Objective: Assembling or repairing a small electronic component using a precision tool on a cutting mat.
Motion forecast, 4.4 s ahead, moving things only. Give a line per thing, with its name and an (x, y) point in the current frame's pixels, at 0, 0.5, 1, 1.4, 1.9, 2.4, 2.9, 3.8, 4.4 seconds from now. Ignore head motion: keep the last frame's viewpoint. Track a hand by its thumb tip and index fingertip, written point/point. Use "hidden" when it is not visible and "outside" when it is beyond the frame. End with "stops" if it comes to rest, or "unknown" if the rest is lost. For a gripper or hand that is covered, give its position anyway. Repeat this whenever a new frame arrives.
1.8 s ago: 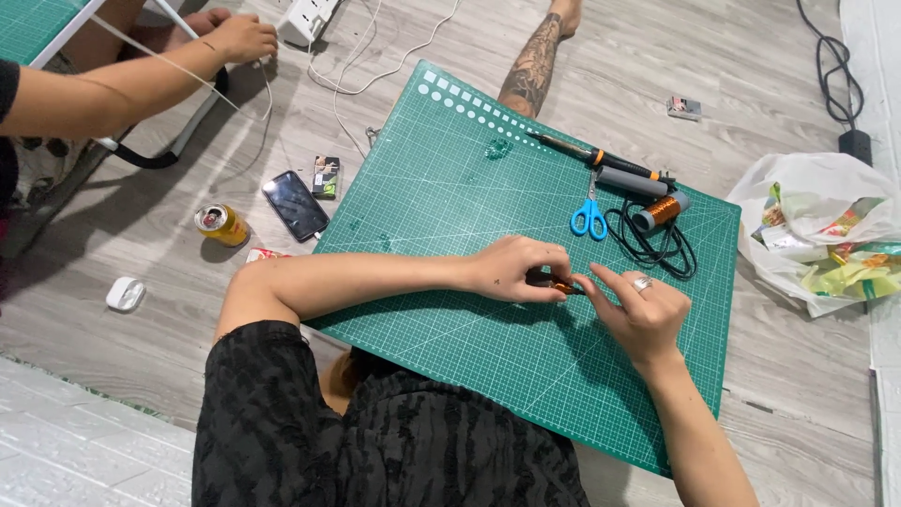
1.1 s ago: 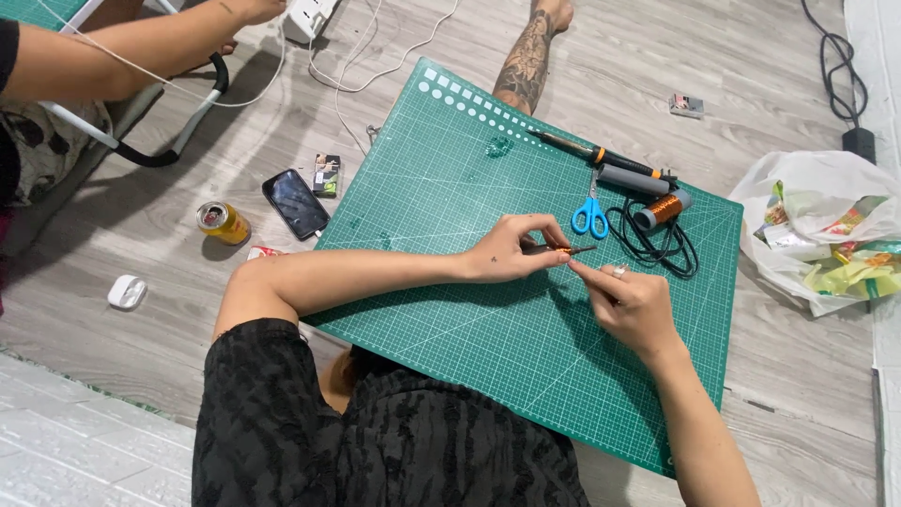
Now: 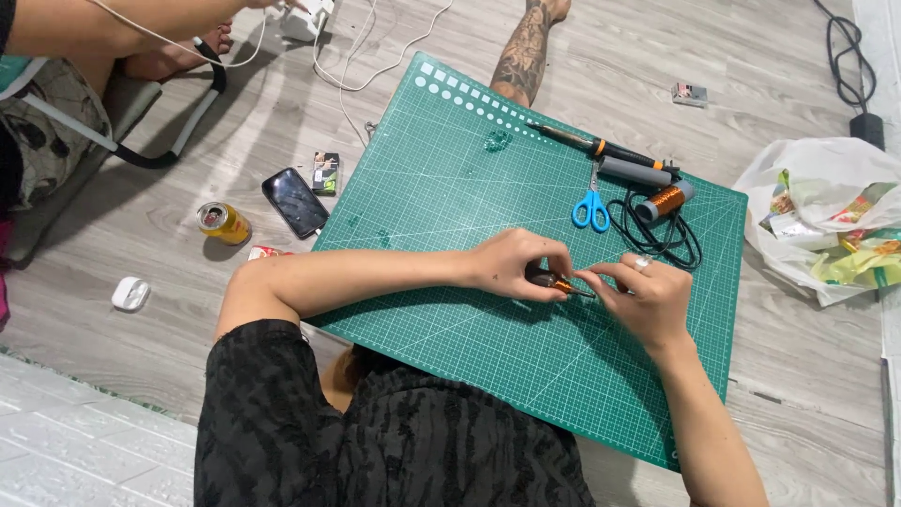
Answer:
copper-wound motor armature: (550, 280) (551, 281) (550, 280) (549, 277) (548, 278) (548, 251) (544, 282) (550, 286) (546, 245)
left hand: (563, 296)/(567, 274) (561, 296)/(568, 271) (562, 296)/(566, 273) (561, 293)/(564, 273) (562, 292)/(564, 273) (563, 259)/(560, 253) (563, 294)/(562, 285) (560, 299)/(568, 278) (568, 251)/(564, 242)
right hand: (585, 265)/(594, 274) (585, 271)/(599, 277) (584, 271)/(600, 279) (582, 270)/(597, 278) (583, 270)/(597, 277) (583, 266)/(580, 269) (584, 282)/(568, 274) (583, 277)/(587, 278) (589, 272)/(582, 271)

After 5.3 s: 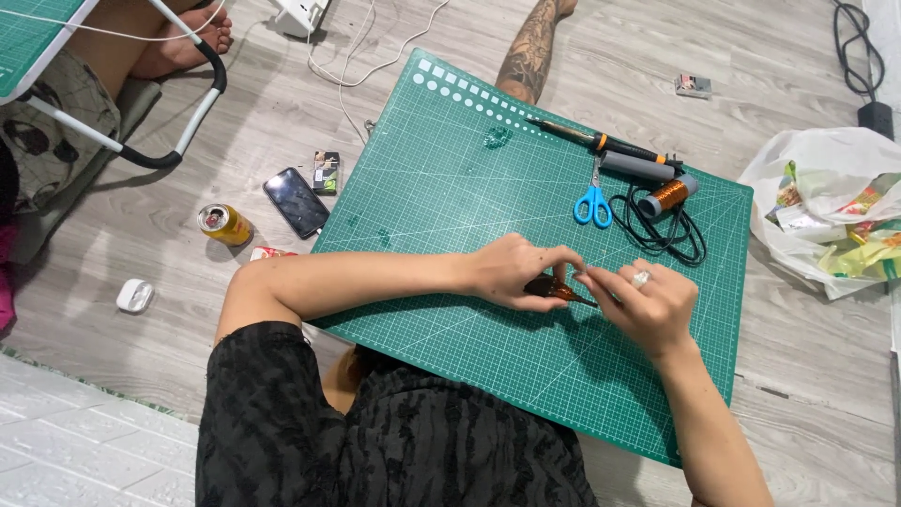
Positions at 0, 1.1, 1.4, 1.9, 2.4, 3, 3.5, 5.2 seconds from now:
copper-wound motor armature: (549, 287) (550, 242) (547, 243) (546, 259) (547, 259) (543, 304) (553, 324) (541, 300)
left hand: (562, 302)/(580, 268) (569, 248)/(567, 235) (570, 250)/(571, 239) (569, 267)/(570, 253) (569, 269)/(570, 255) (560, 316)/(564, 307) (559, 323)/(553, 322) unknown
right hand: (587, 270)/(593, 272) (593, 262)/(577, 257) (589, 260)/(574, 257) (585, 273)/(578, 274) (585, 278)/(572, 283) (574, 281)/(582, 238) (639, 246)/(627, 232) (583, 247)/(594, 239)

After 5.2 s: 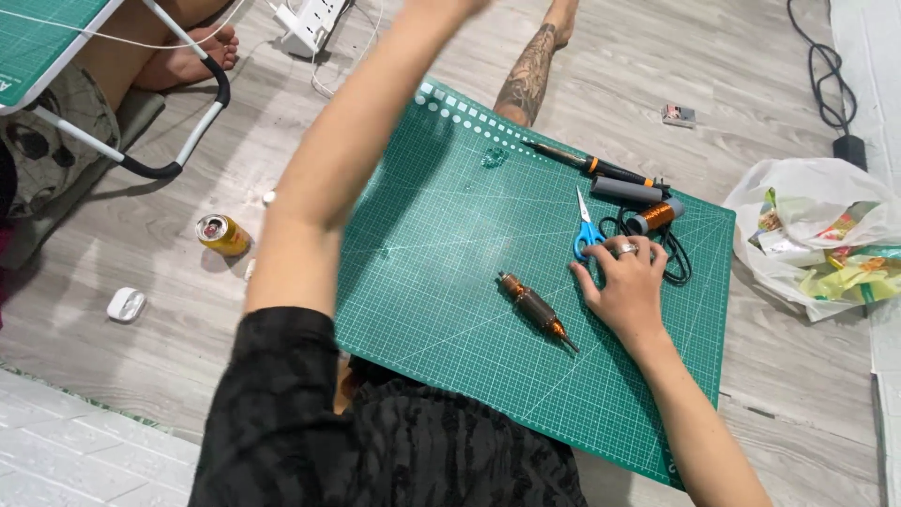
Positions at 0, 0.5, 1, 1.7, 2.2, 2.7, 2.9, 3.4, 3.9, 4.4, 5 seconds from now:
blue-handled scissors: (587, 231) (588, 232) (631, 220) (567, 254) (556, 249) (560, 251) (558, 251) (576, 241) (575, 252) (561, 261) (552, 272)
right hand: (574, 264)/(586, 256) (587, 255)/(595, 253) (615, 245)/(632, 243) (556, 291)/(552, 293) (553, 283)/(553, 285) (560, 284)/(555, 286) (559, 283)/(555, 284) (566, 274)/(563, 267) (572, 273)/(570, 269) (562, 285)/(561, 289) (561, 280)/(557, 280)

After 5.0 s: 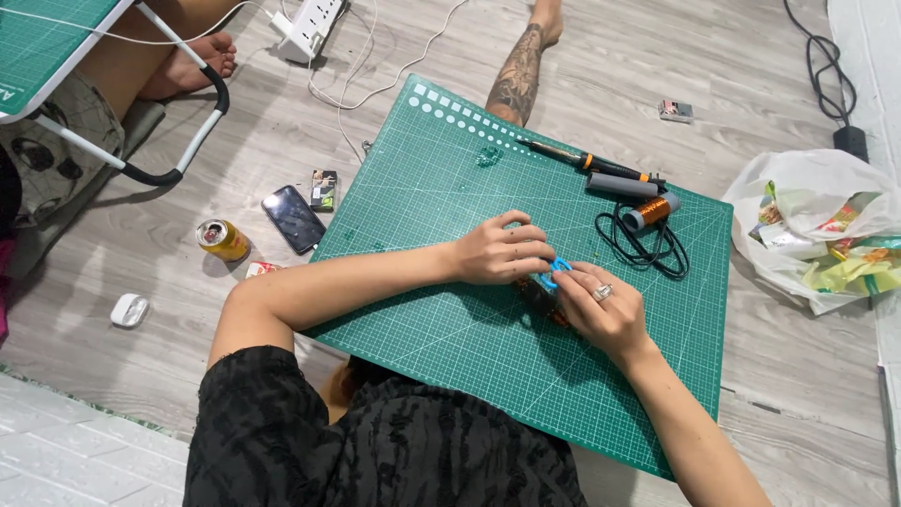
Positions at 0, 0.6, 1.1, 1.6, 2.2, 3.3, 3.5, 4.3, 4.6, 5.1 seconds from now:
left hand: (547, 264)/(549, 264) (550, 260)/(536, 263) (547, 265)/(531, 266) (550, 260)/(529, 266) (548, 263)/(530, 268) (553, 265)/(540, 263) (553, 265)/(541, 263) (552, 264)/(538, 263) (549, 254)/(534, 263) (556, 267)/(559, 261)

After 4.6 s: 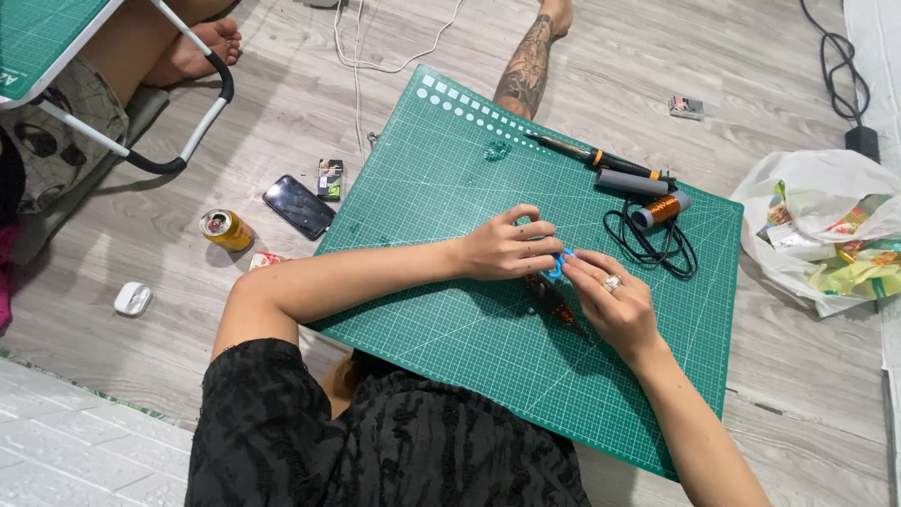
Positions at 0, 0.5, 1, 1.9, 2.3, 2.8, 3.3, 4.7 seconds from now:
blue-handled scissors: (556, 259) (560, 262) (530, 88) (539, 287) (526, 339) (521, 361) (505, 361) (503, 354)
left hand: (557, 251)/(541, 260) (563, 265)/(567, 258) (521, 124)/(527, 117) (503, 338)/(523, 313) (523, 342)/(531, 351) (526, 347)/(534, 374) (508, 347)/(508, 416) (493, 331)/(508, 356)
right hand: (572, 268)/(561, 264) (571, 268)/(565, 267) (584, 262)/(593, 244) (581, 265)/(583, 244) (578, 264)/(580, 241) (578, 266)/(579, 243) (579, 265)/(582, 243) (574, 271)/(575, 247)

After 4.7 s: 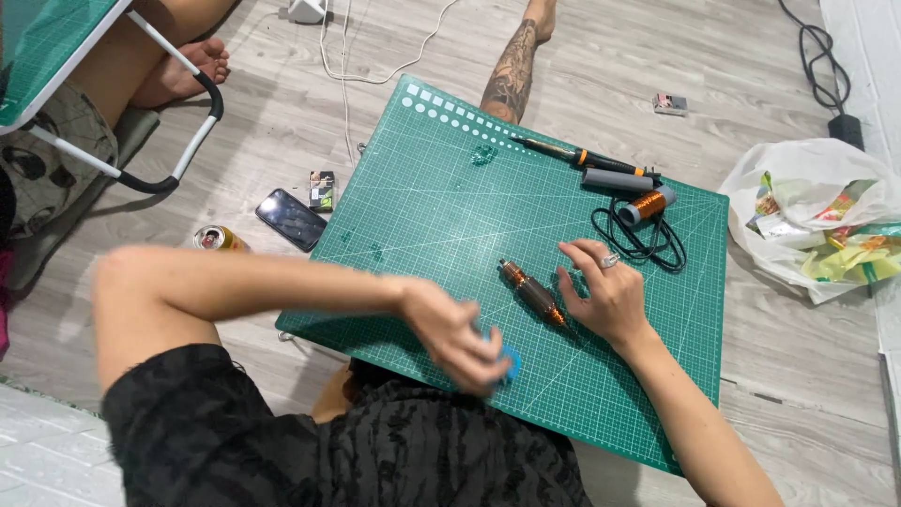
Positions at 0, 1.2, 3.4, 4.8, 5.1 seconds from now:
left hand: (484, 329)/(500, 354) (545, 281)/(563, 268) (469, 2)/(460, 10) (521, 231)/(512, 227) (521, 233)/(512, 226)
right hand: (563, 267)/(563, 243) (562, 267)/(566, 254) (534, 300)/(548, 284) stops

